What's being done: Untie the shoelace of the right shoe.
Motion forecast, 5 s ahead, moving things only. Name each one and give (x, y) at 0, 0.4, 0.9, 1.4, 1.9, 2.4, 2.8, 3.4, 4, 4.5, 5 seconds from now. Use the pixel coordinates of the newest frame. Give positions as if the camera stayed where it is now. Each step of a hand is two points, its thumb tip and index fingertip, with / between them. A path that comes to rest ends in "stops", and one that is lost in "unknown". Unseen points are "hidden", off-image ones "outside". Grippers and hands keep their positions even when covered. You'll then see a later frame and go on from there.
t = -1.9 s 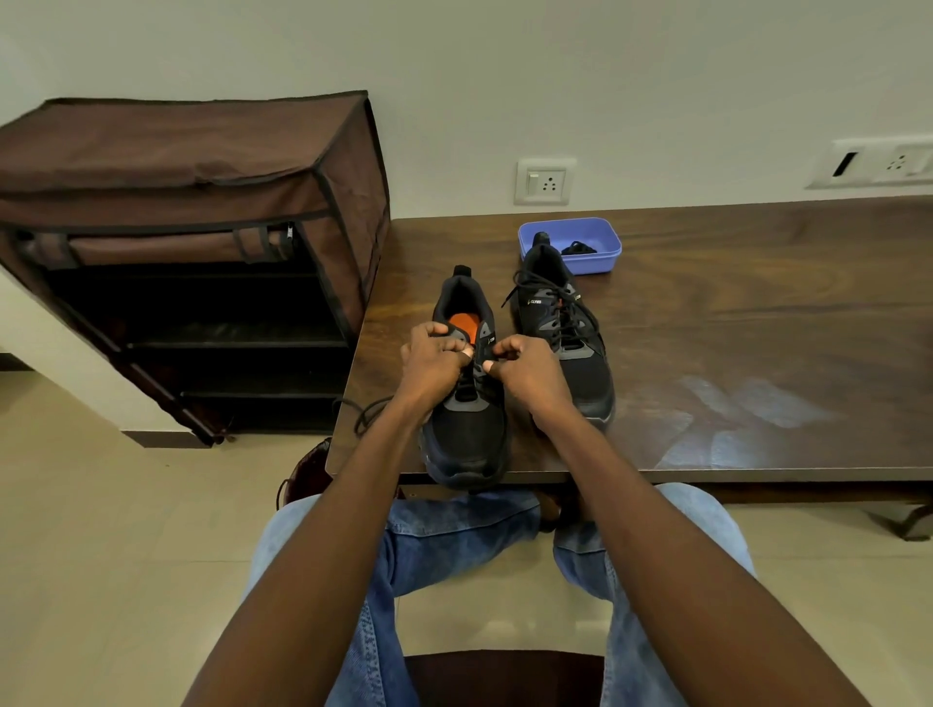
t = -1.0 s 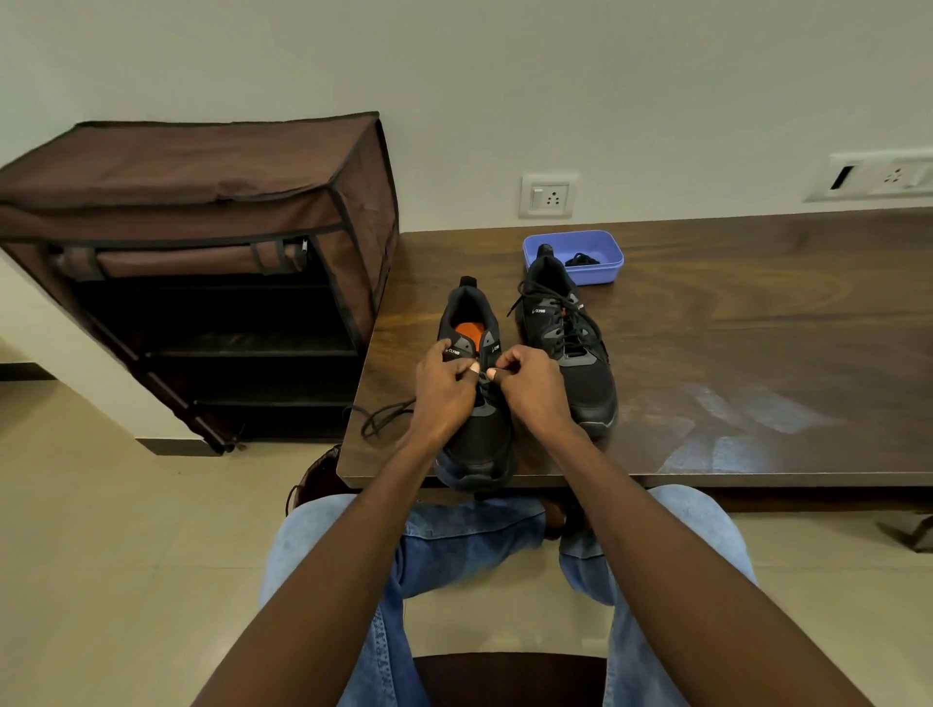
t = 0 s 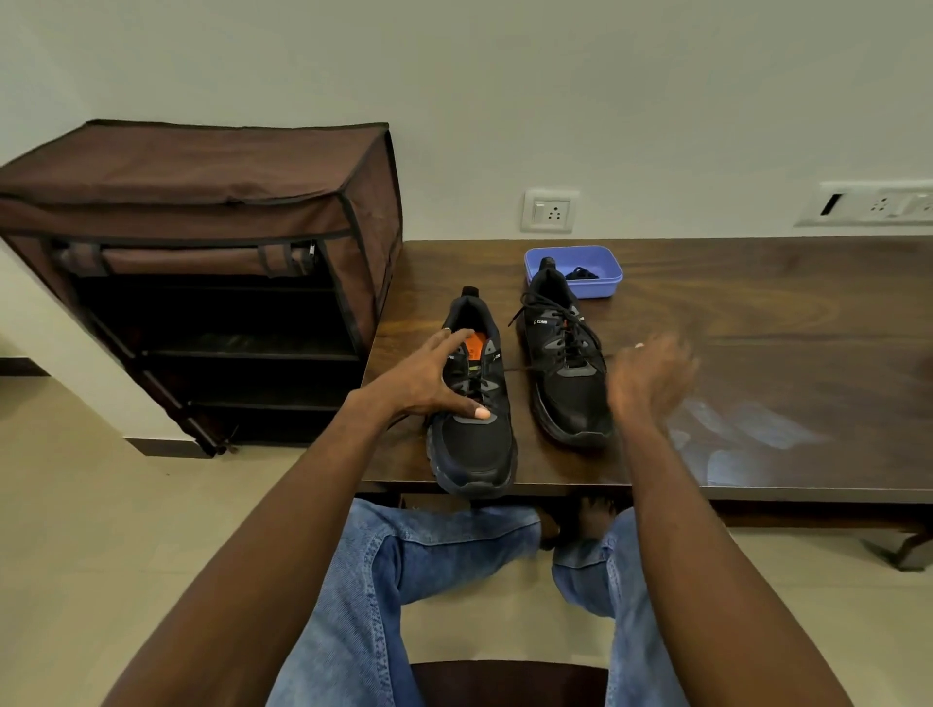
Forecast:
black shoelace: (534, 367) (495, 374) (512, 372) (516, 371) (476, 386) (468, 395) (474, 378) (479, 368) (471, 367) (479, 372) (482, 373)
left hand: (486, 415)/(467, 331) (486, 412)/(464, 336) (487, 413)/(467, 344) (491, 416)/(469, 341) (428, 382)/(429, 396) (448, 416)/(450, 428) (433, 396)/(440, 353) (396, 381)/(388, 364) (421, 362)/(433, 362) (471, 377)/(478, 368) (465, 362)/(467, 357)
right hand: (644, 353)/(658, 342) (515, 367)/(507, 371) (528, 361)/(527, 344) (550, 363)/(542, 354) (518, 372)/(509, 377) (480, 368)/(485, 381) (486, 352)/(484, 347) (541, 339)/(534, 332) (521, 364)/(508, 366) (494, 369)/(495, 357) (518, 354)/(509, 353)

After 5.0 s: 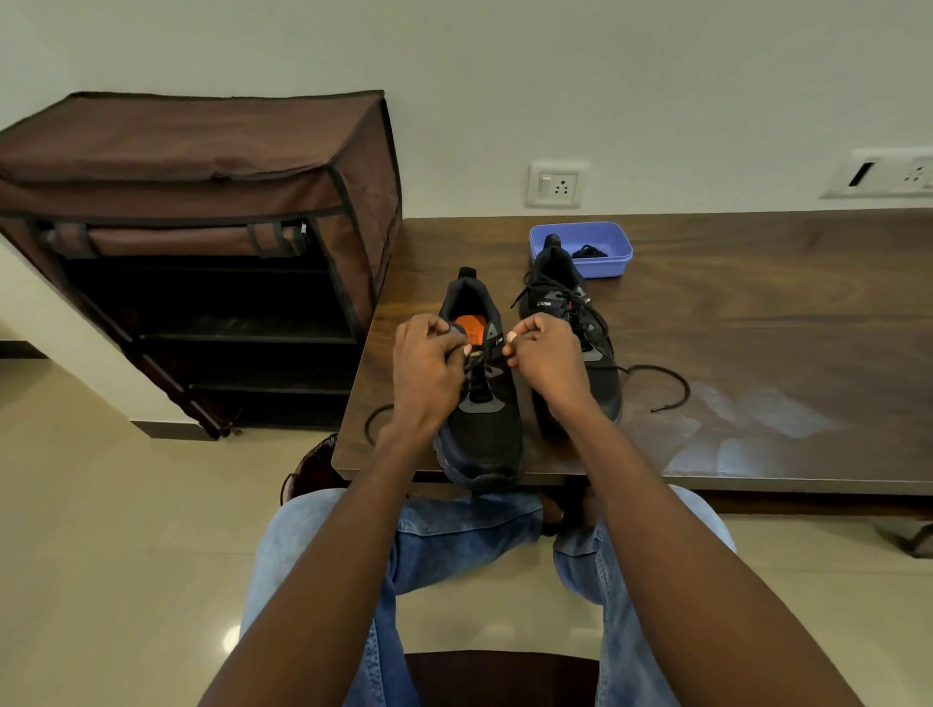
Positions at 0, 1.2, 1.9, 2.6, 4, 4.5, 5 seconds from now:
black shoelace: (481, 359) (486, 358) (530, 343) (541, 336) (495, 364) (473, 374) (491, 362)
left hand: (463, 347)/(465, 342) (496, 368)/(466, 320) (488, 389)/(465, 334) (489, 398)/(464, 332) (490, 400)/(470, 328) (438, 370)/(443, 368) (432, 378)/(447, 369)
right hand: (519, 339)/(509, 337) (498, 345)/(491, 336) (658, 331)/(667, 317) (673, 322)/(672, 308) (513, 352)/(509, 359) (512, 370)/(488, 362) (577, 332)/(575, 353)

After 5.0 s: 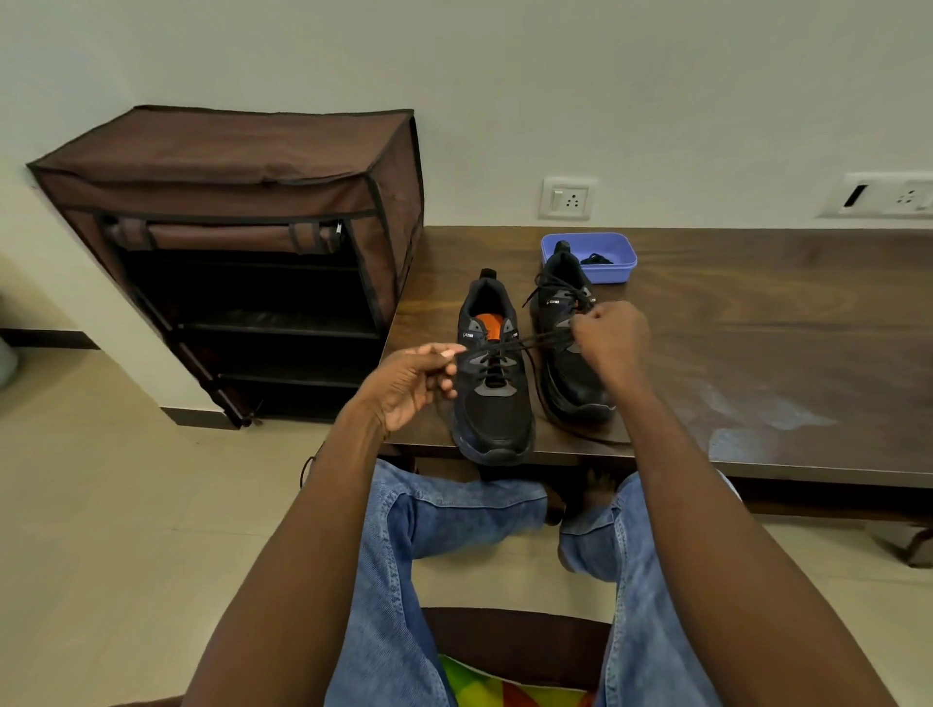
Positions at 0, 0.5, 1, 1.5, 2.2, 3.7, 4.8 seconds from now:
black shoelace: (504, 347) (490, 350) (487, 342) (485, 352) (477, 348) (457, 332) (439, 336)
left hand: (452, 359)/(465, 352) (485, 342)/(478, 344) (480, 331)/(478, 341) (463, 326)/(467, 329) (463, 342)/(465, 332) (410, 321)/(413, 318) (333, 328)/(338, 324)
right hand: (582, 323)/(579, 340) (491, 353)/(485, 346) (491, 339)/(483, 326) (505, 330)/(500, 331) (499, 332)/(492, 334) (500, 326)/(490, 319) (508, 328)/(500, 324)

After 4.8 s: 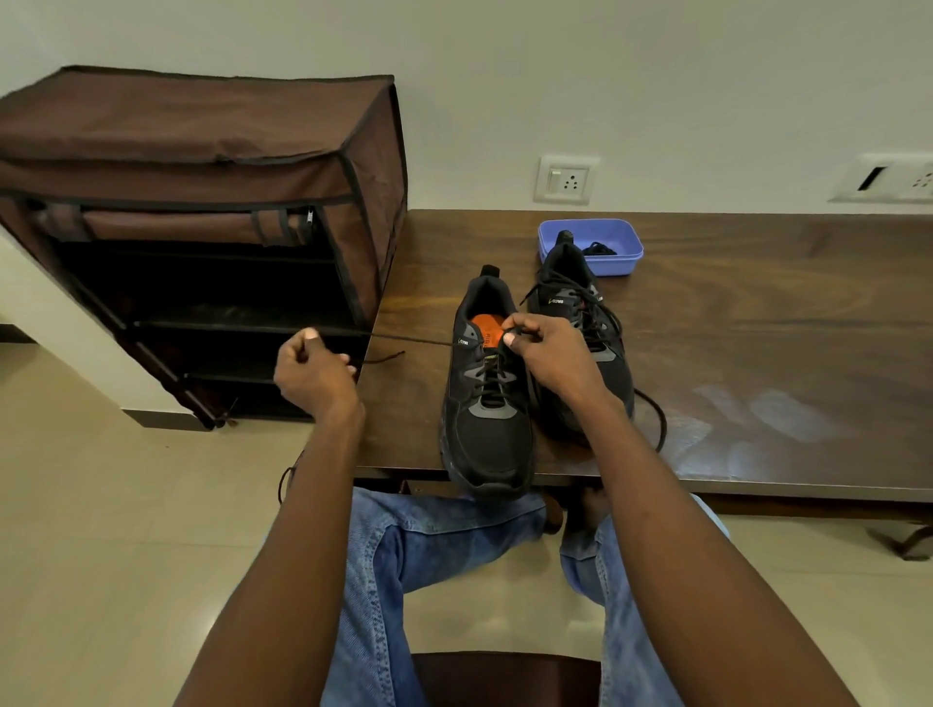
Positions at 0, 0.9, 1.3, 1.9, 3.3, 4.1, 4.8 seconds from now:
black shoelace: (429, 343) (457, 354) (491, 370) (499, 390) (486, 368) (463, 353) (473, 359)
left hand: (306, 337)/(312, 332) (448, 353)/(453, 349) (447, 359)/(450, 358) (475, 397)/(504, 377) (457, 352)/(458, 351) (465, 356)/(462, 339) (475, 361)/(467, 337)
right hand: (508, 335)/(499, 331) (499, 335)/(493, 326) (535, 356)/(527, 367) (510, 367)/(497, 356) (520, 342)/(512, 321) (505, 328)/(489, 325) (485, 342)/(465, 342)

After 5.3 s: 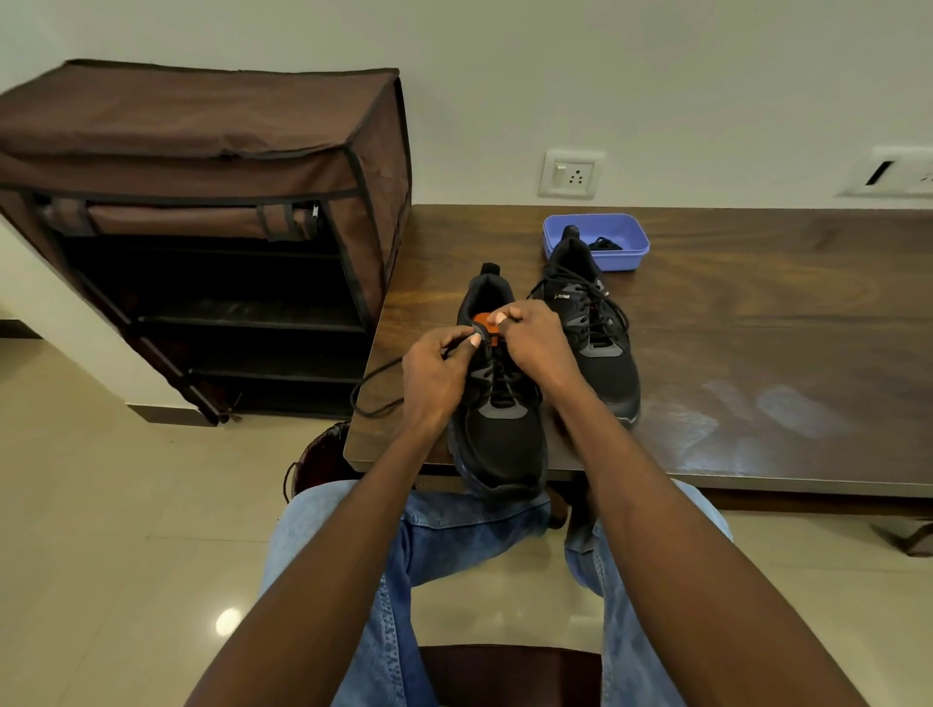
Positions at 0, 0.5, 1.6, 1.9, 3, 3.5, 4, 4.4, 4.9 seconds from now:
black shoelace: (466, 343) (431, 331) (478, 348) (474, 348) (497, 366) (499, 343) (502, 355) stops
left hand: (472, 337)/(474, 331) (283, 322)/(290, 318) (465, 340)/(471, 335) (444, 338)/(457, 348) (463, 386)/(476, 352) (413, 337)/(424, 346) (526, 337)/(530, 313) (508, 308)/(515, 310) (492, 326)/(493, 328)
right hand: (503, 320)/(493, 340) (515, 318)/(500, 319) (505, 324)/(499, 326) (511, 323)/(502, 325) (541, 331)/(538, 303) (613, 331)/(596, 324) (537, 324)/(540, 318) (533, 293)/(528, 322) (517, 347)/(518, 354)

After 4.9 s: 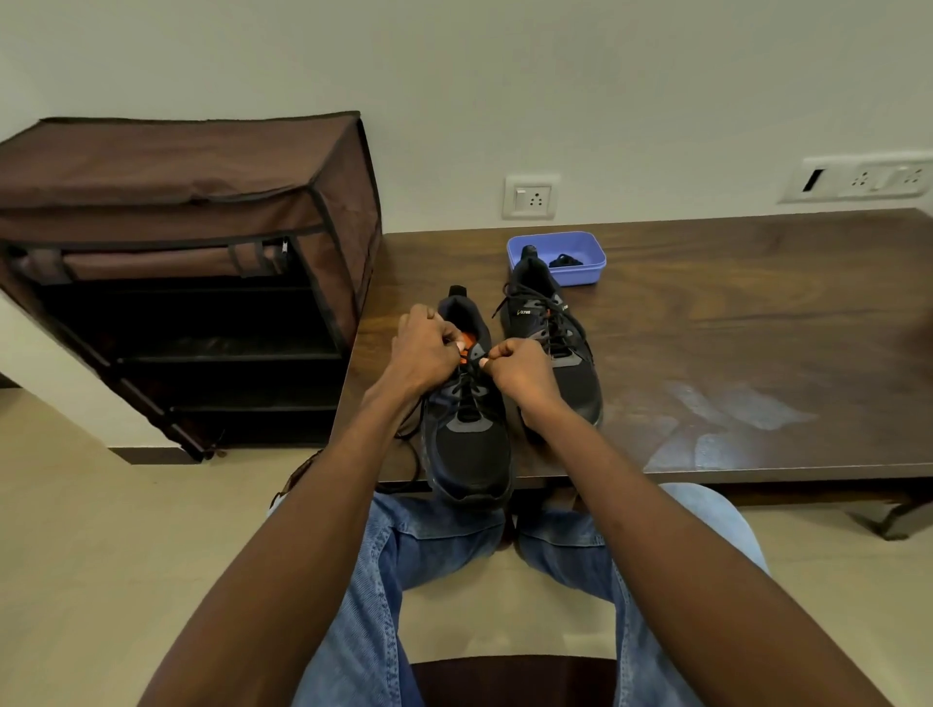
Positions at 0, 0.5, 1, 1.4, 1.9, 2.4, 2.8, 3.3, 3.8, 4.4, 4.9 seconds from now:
black shoelace: (466, 370) (468, 371) (467, 371) (468, 370) (474, 369) (508, 360) (493, 350) (474, 374) (465, 374) (476, 367) (464, 380)
left hand: (457, 343)/(458, 345) (453, 351)/(461, 359) (460, 345)/(453, 365) (459, 358)/(464, 357) (485, 386)/(468, 358) (477, 384)/(456, 348) (475, 385)/(455, 345) (456, 371)/(438, 352) (419, 358)/(416, 376) (450, 388)/(464, 383) (446, 375)/(457, 355)
right hand: (481, 362)/(482, 368) (480, 363)/(486, 365) (481, 363)/(484, 366) (484, 366)/(481, 365) (483, 362)/(472, 363) (633, 352)/(663, 333) (526, 343)/(514, 343) (496, 357)/(488, 345) (508, 355)/(498, 364) (495, 356)/(475, 361) (465, 371)/(467, 381)

